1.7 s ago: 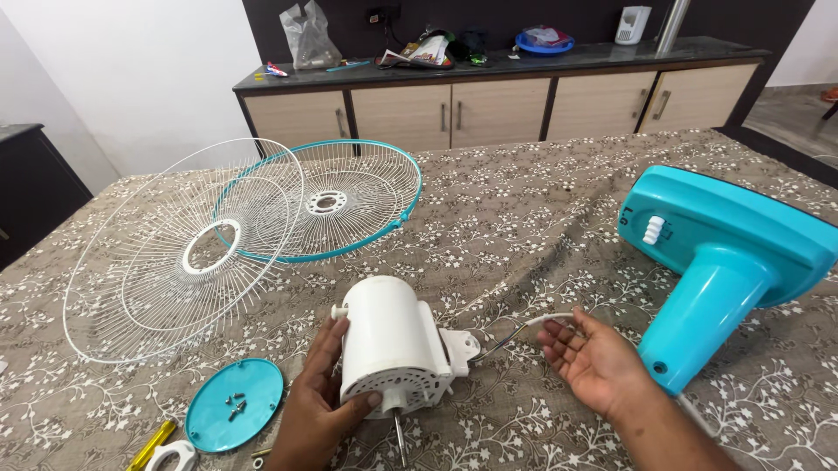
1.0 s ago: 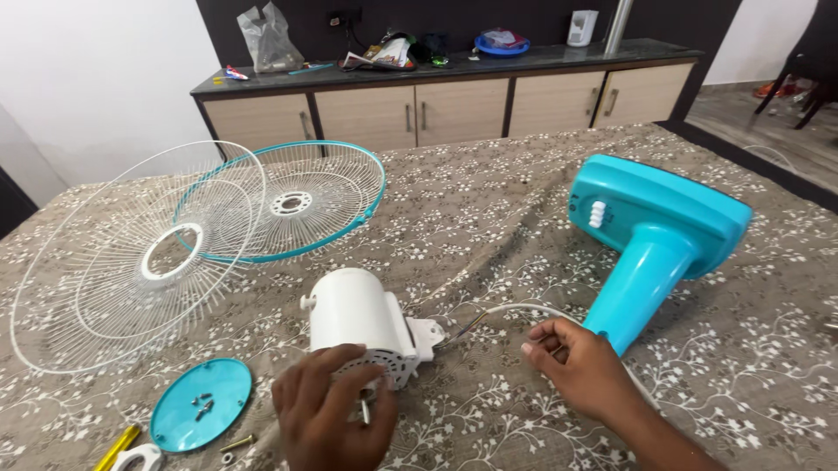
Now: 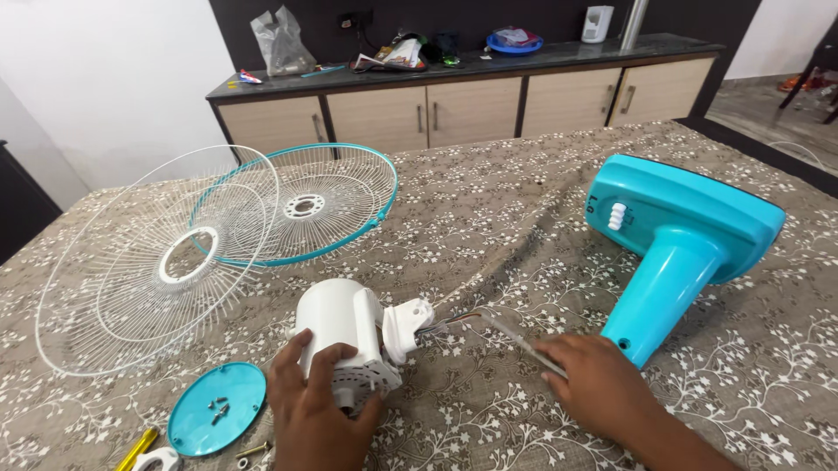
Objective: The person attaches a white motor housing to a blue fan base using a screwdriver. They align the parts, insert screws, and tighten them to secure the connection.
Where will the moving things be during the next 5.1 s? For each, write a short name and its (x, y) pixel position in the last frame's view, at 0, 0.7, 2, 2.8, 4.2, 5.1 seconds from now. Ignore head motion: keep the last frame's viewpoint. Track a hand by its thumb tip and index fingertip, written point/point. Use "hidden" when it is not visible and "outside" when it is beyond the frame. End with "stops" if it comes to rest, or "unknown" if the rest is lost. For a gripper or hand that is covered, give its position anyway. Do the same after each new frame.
blue fan base: (678, 241) (673, 245) (661, 248) (657, 236) (623, 247) (621, 244)
white motor cable: (534, 352) (580, 374) (539, 358) (514, 341) (516, 356) (516, 357)
left hand: (384, 393)/(350, 344) (431, 372)/(386, 348) (536, 363)/(527, 362) (509, 346)/(504, 341) (518, 360)/(512, 354) (529, 349)/(523, 340)
right hand: (544, 378)/(534, 344) (656, 315)/(649, 320) (620, 290)/(606, 296) (634, 296)/(610, 270) (594, 290)/(572, 292) (591, 280)/(573, 289)

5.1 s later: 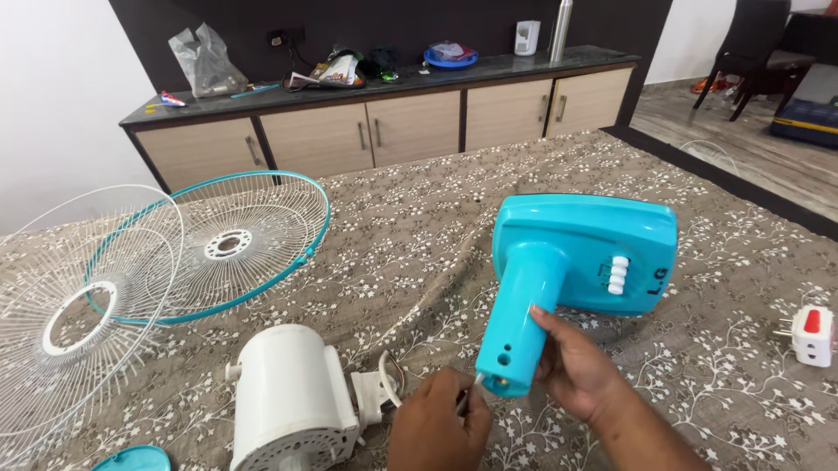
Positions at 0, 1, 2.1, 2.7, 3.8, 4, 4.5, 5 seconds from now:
blue fan base: (560, 268) (540, 277) (545, 285) (548, 303) (599, 294) (608, 292) (611, 294) (601, 300)
white motor cable: (466, 396) (470, 360) (456, 379) (428, 424) (415, 376) (445, 373) (461, 387) (455, 392)
left hand: (475, 394)/(468, 383) (481, 389)/(461, 387) (480, 385)/(459, 372) (416, 448)/(424, 430) (454, 428)/(451, 365) (408, 413)/(404, 348) (438, 403)/(448, 384) (425, 437)/(428, 407)
right hand: (535, 307)/(519, 315) (522, 287)/(502, 303) (524, 302)/(503, 313) (507, 346)/(496, 345) (538, 350)/(530, 337) (549, 343)/(542, 331) (545, 346)/(541, 335) (527, 359)/(534, 340)

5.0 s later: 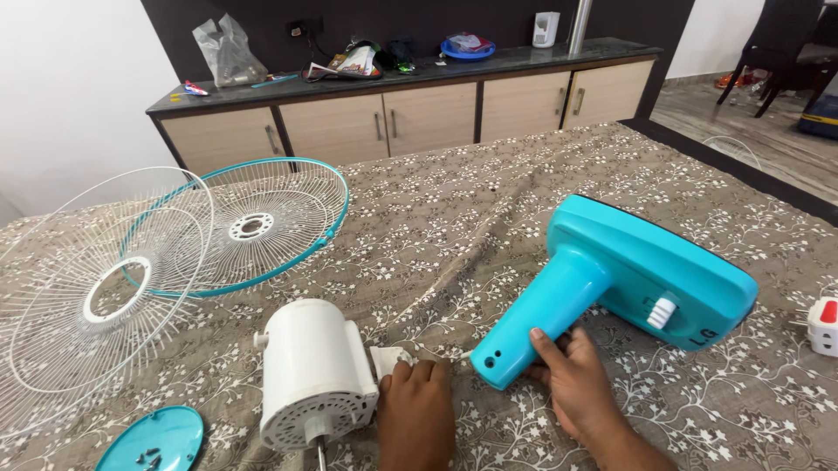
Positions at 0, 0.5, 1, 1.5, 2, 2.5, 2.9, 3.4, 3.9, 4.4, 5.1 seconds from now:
white motor cable: (468, 358) (462, 362) (454, 366) (454, 365) (451, 377) (449, 376) (451, 377) (441, 377) stops
left hand: (439, 399)/(441, 373) (439, 388)/(439, 380) (439, 385)/(444, 376) (429, 394)/(426, 379) (433, 389)/(433, 382) (427, 387)/(433, 353) (438, 383)/(432, 342) (411, 382)/(403, 380) (416, 381)/(409, 378) (411, 389)/(405, 373) (409, 388)/(405, 374)
right hand: (535, 331)/(543, 316) (480, 376)/(473, 337) (472, 371)/(467, 367) (470, 373)/(469, 360) (475, 377)/(459, 369) (476, 374)/(462, 368) (464, 376)/(454, 362) (464, 375)/(456, 359) (468, 377)/(452, 363) (454, 380)/(446, 367) (464, 381)/(445, 371)

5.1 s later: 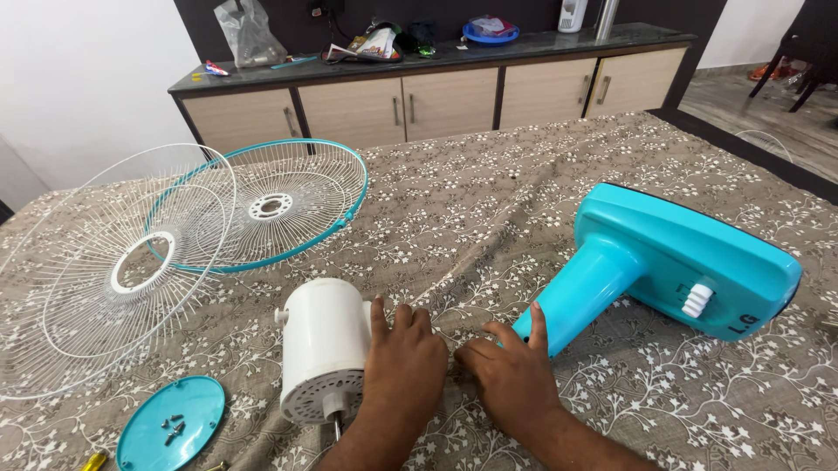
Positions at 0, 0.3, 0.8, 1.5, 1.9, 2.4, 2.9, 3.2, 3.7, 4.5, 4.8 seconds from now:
white fan motor housing: (327, 347) (327, 347) (327, 347) (327, 347) (327, 347) (327, 347) (312, 346) (310, 348) (311, 346) (312, 353) (317, 350)
blue fan base: (643, 266) (643, 266) (643, 266) (636, 265) (596, 274) (593, 275) (581, 273) (580, 272) (577, 270) (575, 263) (597, 261)
white motor cable: (455, 361) (455, 362) (454, 366) (475, 352) (442, 349) (381, 344) stops
left hand: (425, 368)/(421, 355) (419, 371)/(413, 350) (420, 374)/(413, 355) (448, 381)/(452, 359) (440, 372)/(442, 326) (405, 346)/(384, 313) (349, 357)/(341, 327) (341, 356)/(322, 319) (325, 358)/(305, 315) (311, 365)/(291, 320) (320, 360)/(299, 318)
right hand: (480, 365)/(460, 354) (480, 361)/(467, 344) (476, 366)/(462, 350) (572, 296)/(568, 310) (518, 313)/(515, 319) (509, 311)/(510, 319) (492, 294)/(493, 296) (489, 291)/(492, 289) (487, 286)/(490, 288) (492, 261)/(486, 274) (519, 271)/(512, 282)

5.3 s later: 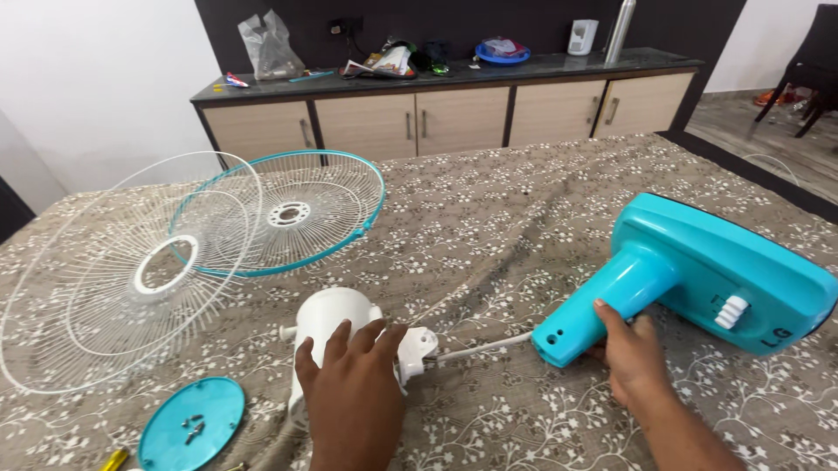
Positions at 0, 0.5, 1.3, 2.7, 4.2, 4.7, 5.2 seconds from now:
white fan motor housing: (343, 338) (349, 355) stops
white motor cable: (490, 345) (461, 362) (535, 385) (557, 385) (537, 417) (567, 411) (583, 416)
left hand: (381, 364)/(398, 325) (534, 375)/(521, 321) (493, 428)/(490, 422) (523, 418)/(527, 415) (442, 411)/(451, 378) (445, 412)/(451, 378) (429, 416)/(451, 381)
right hand: (600, 304)/(606, 302) (603, 302)/(611, 296) (612, 292)/(612, 290) (603, 295)/(597, 294) (600, 442)/(599, 429) (653, 429)/(650, 414) (683, 427)/(679, 405)

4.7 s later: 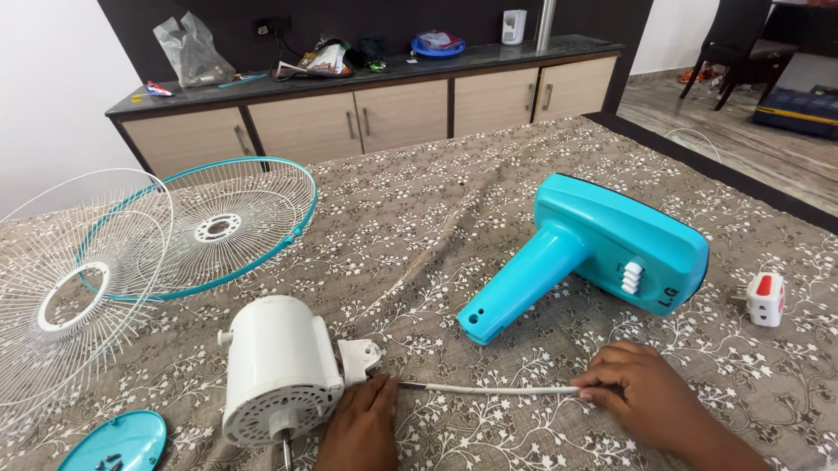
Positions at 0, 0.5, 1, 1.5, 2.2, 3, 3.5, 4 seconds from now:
blue fan base: (587, 249) (587, 249) (587, 249) (587, 249) (588, 251) (586, 248) (579, 252) (566, 258)
white motor cable: (498, 390) (512, 393) (523, 387) (521, 408) (452, 365) (462, 362) (467, 363) (453, 360)
left hand: (388, 408)/(393, 374) (372, 415)/(393, 377) (383, 410)/(393, 375) (513, 455)/(500, 402) (432, 398)/(435, 375) (446, 387)/(451, 389) (458, 377)/(469, 391) (449, 364)/(458, 378)
right hand: (577, 395)/(575, 380) (603, 388)/(601, 369) (619, 379)/(624, 374) (545, 389)/(539, 383) (523, 286)/(517, 282) (528, 281)/(516, 284) (516, 295)/(506, 292) (502, 305)/(497, 299)

